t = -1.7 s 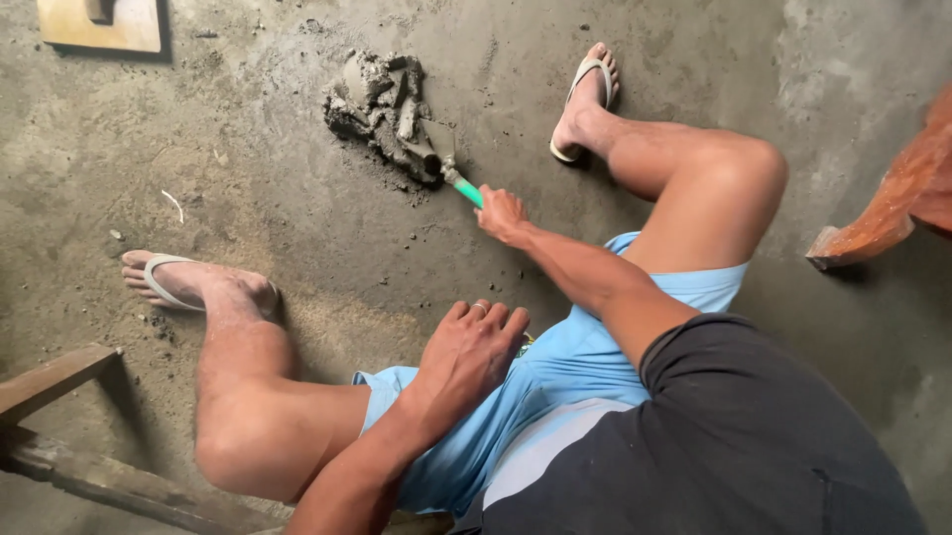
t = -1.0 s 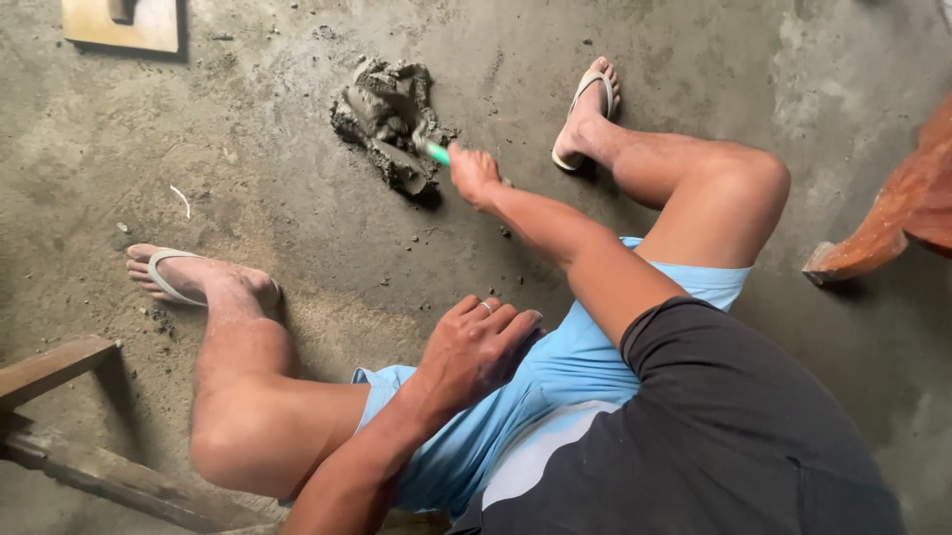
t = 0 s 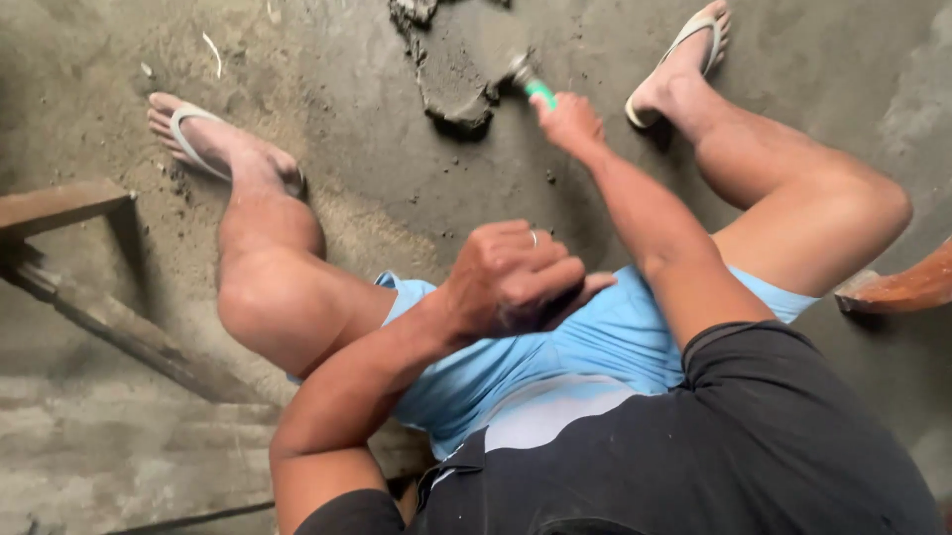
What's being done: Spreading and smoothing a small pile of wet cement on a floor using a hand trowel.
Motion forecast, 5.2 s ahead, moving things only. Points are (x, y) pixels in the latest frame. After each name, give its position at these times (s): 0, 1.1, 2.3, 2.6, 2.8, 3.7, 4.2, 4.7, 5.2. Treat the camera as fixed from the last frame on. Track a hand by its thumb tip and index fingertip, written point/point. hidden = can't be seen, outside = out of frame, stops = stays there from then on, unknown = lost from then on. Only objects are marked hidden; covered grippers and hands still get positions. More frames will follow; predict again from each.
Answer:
hand trowel with green handle: (522, 74) (505, 103) (592, 58) (508, 85) (502, 88) (558, 82) (509, 98) (564, 81) (589, 14)
left hand: (610, 276)/(548, 292) (634, 286)/(579, 279) (571, 287)/(518, 284) (573, 294)/(526, 289) (569, 302)/(522, 293) (547, 294)/(516, 289) (551, 290)/(520, 284) (531, 284)/(504, 275) (522, 280)/(496, 280)
right hand: (534, 99)/(555, 115) (555, 138)/(560, 124) (593, 84)/(600, 115) (521, 112)/(535, 130) (521, 121)/(545, 133) (563, 108)/(575, 127) (520, 135)/(539, 146) (571, 110)/(593, 130) (596, 54)/(624, 54)

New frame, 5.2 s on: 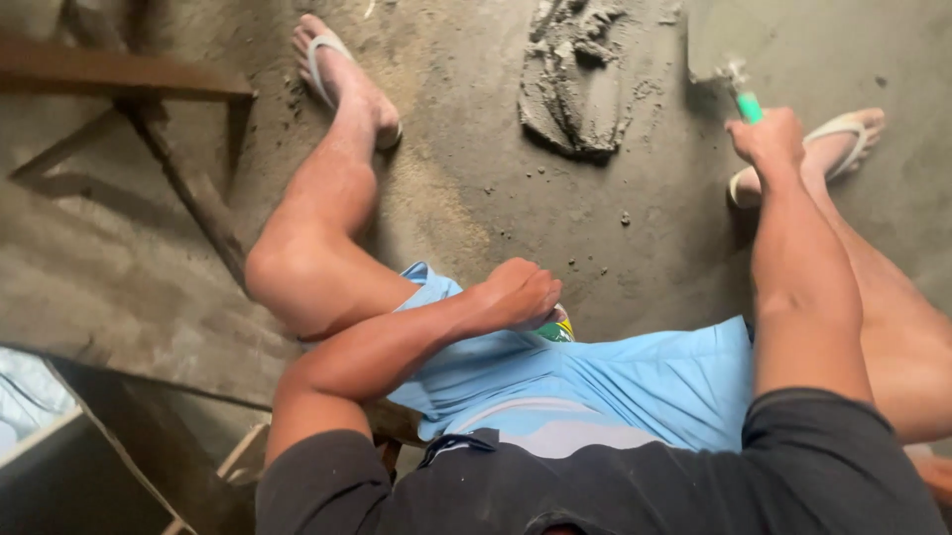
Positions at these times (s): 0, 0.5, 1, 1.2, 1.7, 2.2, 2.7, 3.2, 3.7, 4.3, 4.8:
hand trowel with green handle: (736, 82) (649, 50) (636, 146) (631, 124) (618, 142) (648, 209) (599, 119) (557, 151) (554, 153) (554, 163) (537, 175)
left hand: (563, 311)/(539, 300) (566, 320)/(546, 307) (569, 322)/(555, 303) (561, 325)/(557, 308) (559, 294)/(552, 277) (559, 324)/(554, 306) (550, 309)/(550, 310) (564, 308)/(561, 288) (555, 323)/(555, 294) (558, 317)/(547, 314) (561, 328)/(546, 325)
right hand: (727, 123)/(756, 133) (670, 65)/(666, 71) (664, 185)/(668, 173) (615, 146)/(639, 159) (618, 151)/(620, 184) (649, 222)/(619, 245) (585, 142)/(585, 155) (560, 217)/(570, 200) (544, 215)/(560, 217) (546, 228)/(568, 232) (541, 234)/(553, 243)

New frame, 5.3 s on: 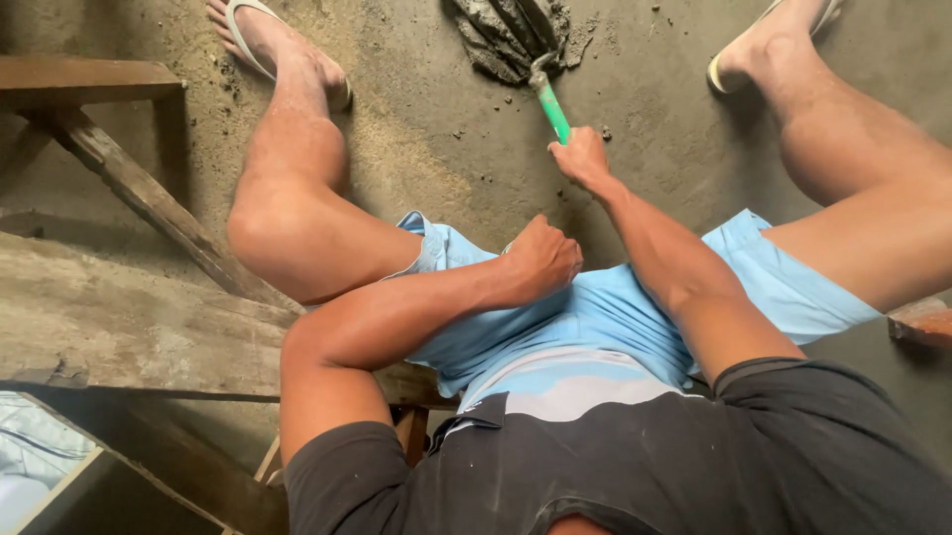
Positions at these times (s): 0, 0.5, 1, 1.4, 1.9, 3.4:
hand trowel with green handle: (538, 76) (552, 52) (513, 82) (518, 93) (494, 77) (534, 58)
left hand: (568, 256)/(561, 266) (569, 246)/(558, 251) (571, 254)/(556, 253) (569, 249)/(558, 246) (576, 252)/(564, 245) (562, 254)/(554, 250)
right hand: (556, 139)/(571, 146) (557, 116)/(568, 127) (533, 156)/(541, 160) (532, 167)/(536, 171) (512, 149)/(518, 155) (519, 127)/(535, 139)

